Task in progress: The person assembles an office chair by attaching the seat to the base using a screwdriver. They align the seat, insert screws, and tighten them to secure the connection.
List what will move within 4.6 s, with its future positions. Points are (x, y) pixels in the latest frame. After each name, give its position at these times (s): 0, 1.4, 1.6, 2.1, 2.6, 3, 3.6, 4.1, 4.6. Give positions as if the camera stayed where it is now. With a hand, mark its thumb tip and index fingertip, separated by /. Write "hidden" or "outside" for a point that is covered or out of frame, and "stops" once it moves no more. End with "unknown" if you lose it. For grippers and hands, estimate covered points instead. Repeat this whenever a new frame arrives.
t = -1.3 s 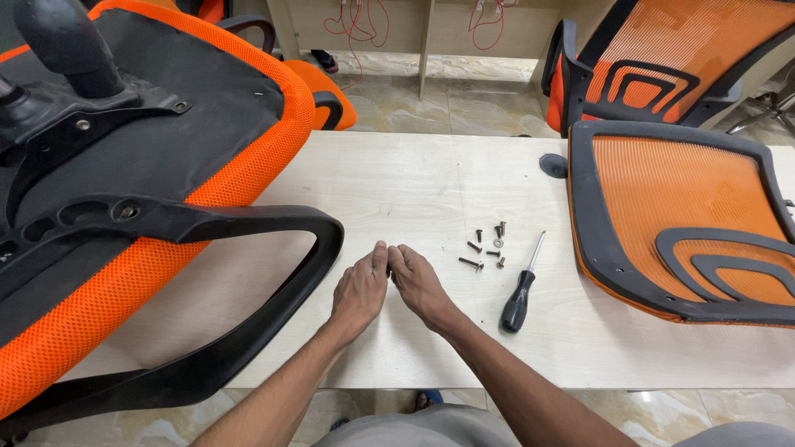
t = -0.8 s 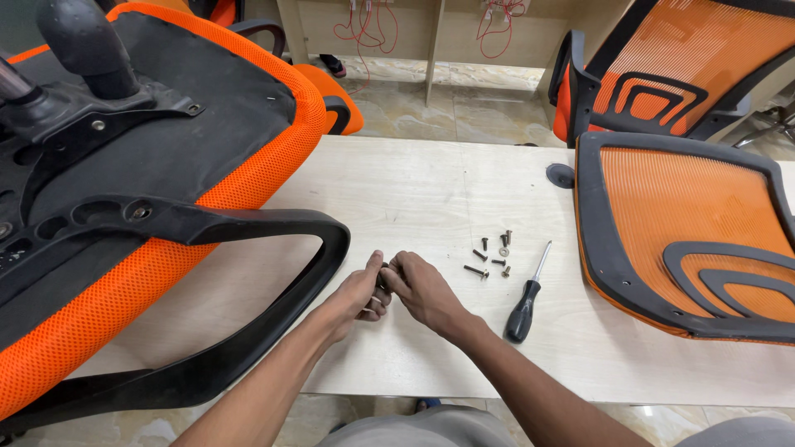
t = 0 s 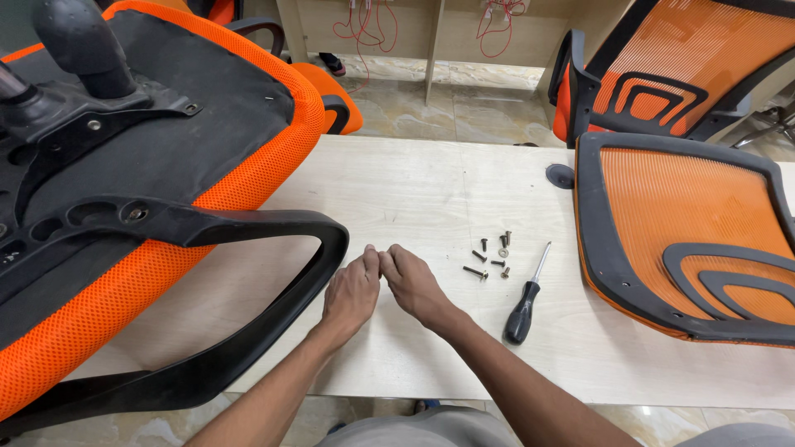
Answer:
black round plastic spacer: hidden hidden (379, 261) (370, 275) (371, 277) (372, 279) (342, 274) (357, 225) (262, 139)
dark metal bolt: hidden hidden hidden hidden hidden (378, 285) (389, 257) hidden hidden
left hand: (374, 247)/(374, 287) (386, 256)/(383, 264) (388, 259)/(375, 272) (362, 245)/(375, 289) (367, 249)/(366, 280) (363, 247)/(376, 278) (333, 256)/(347, 288) (361, 214)/(366, 213) (254, 139)/(276, 131)
right hand: (382, 255)/(389, 276) (387, 254)/(385, 281) (388, 252)/(382, 280) (375, 262)/(387, 273) (375, 251)/(376, 276) (376, 261)/(382, 283) (391, 248)/(397, 260) (389, 217)/(382, 223) (274, 131)/(273, 146)

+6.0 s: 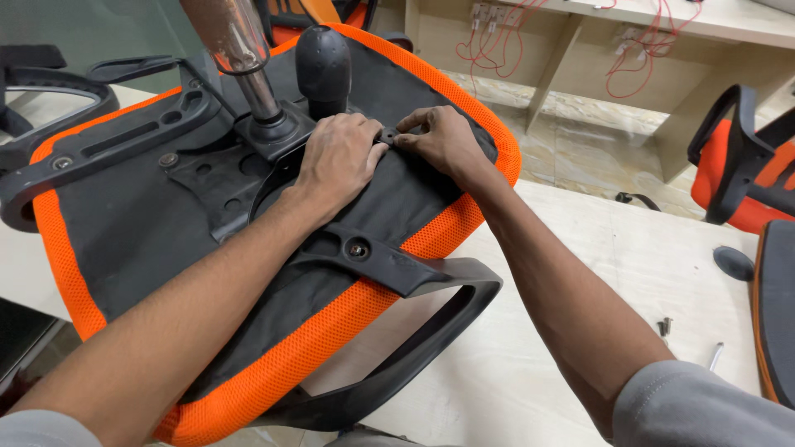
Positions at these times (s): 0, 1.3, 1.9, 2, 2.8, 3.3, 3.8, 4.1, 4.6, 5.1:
left hand: (387, 146)/(378, 135) (397, 145)/(386, 131) (396, 143)/(383, 131) (397, 142)/(383, 129) (397, 144)/(382, 128) (396, 145)/(385, 126) (393, 148)/(379, 107) (395, 148)/(381, 104) (394, 147)/(375, 91) (388, 145)/(366, 80)
right hand: (401, 141)/(403, 129) (410, 126)/(401, 123) (423, 101)/(421, 119) (414, 100)/(416, 122) (416, 99)/(410, 106) (400, 125)/(398, 112) (406, 133)/(387, 117) (392, 131)/(387, 119) (391, 130)/(386, 120) (385, 131)/(388, 120)

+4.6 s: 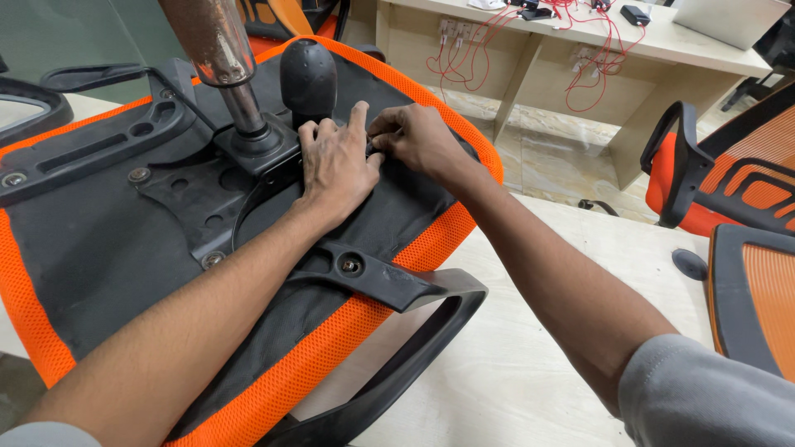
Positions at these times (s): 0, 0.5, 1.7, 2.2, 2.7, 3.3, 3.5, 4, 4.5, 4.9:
left hand: (380, 159)/(361, 104) (374, 158)/(352, 92) (369, 159)/(349, 91) (369, 159)/(348, 93) (371, 160)/(349, 95) (397, 144)/(375, 99) (388, 131)/(377, 107) (382, 134)/(383, 112) (380, 131)/(375, 107) (379, 128)/(373, 104)
right hand: (378, 143)/(372, 132) (372, 143)/(374, 132) (368, 144)/(371, 131) (366, 141)/(380, 137) (369, 135)/(388, 136) (398, 108)/(393, 114) (393, 114)/(386, 114) (386, 106)/(379, 133) (386, 108)/(383, 133) (385, 113)/(383, 130)

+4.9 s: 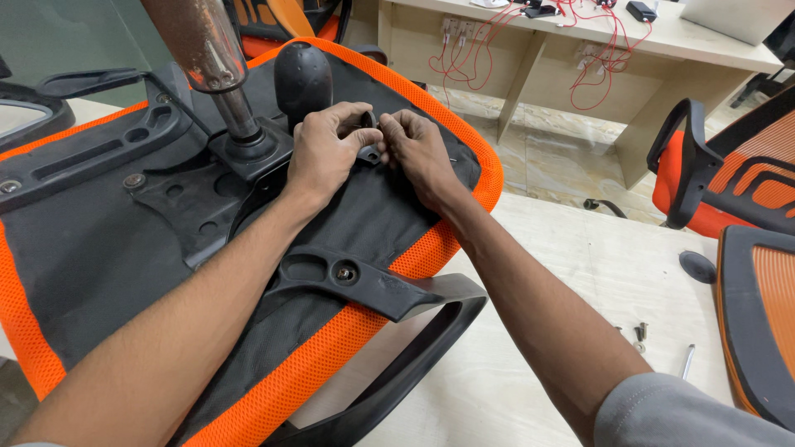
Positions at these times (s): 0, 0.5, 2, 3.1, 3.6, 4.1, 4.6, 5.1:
black round plastic spacer: (369, 120) (372, 121) (359, 141) hidden hidden hidden hidden hidden
left hand: (375, 131)/(369, 108) (375, 132)/(369, 107) (349, 133)/(355, 129) (374, 160)/(356, 150) stops
right hand: (382, 116)/(380, 133) (383, 116)/(379, 135) (372, 147)/(369, 137) (367, 146)/(373, 141) (366, 145)/(373, 144) (363, 148)/(380, 148) (362, 148)/(379, 148) (364, 148)/(371, 146)

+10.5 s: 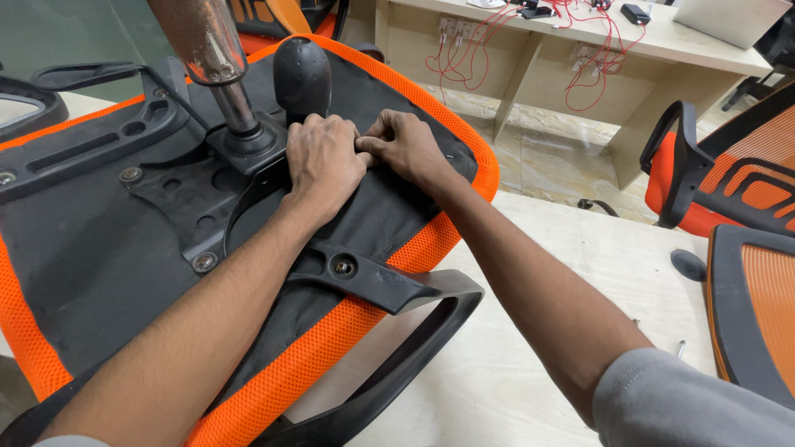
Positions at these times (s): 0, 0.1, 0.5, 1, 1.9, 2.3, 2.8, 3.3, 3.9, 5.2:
black round plastic spacer: hidden hidden (380, 121) (366, 146) (363, 145) (363, 145) (363, 146) (359, 146) hidden (357, 148)
left hand: (373, 155)/(353, 146) (373, 156)/(351, 146) (343, 105)/(342, 98) (342, 96)/(344, 93) (345, 98)/(345, 92) (344, 98)/(345, 94) stops
right hand: (362, 143)/(375, 144) (362, 141)/(378, 144) (387, 118)/(382, 123) (376, 144)/(370, 133) (362, 144)/(368, 134) (354, 143)/(375, 132) (368, 145)/(370, 137) (359, 146)/(364, 138) (358, 149)/(375, 140) (358, 148)/(366, 143)

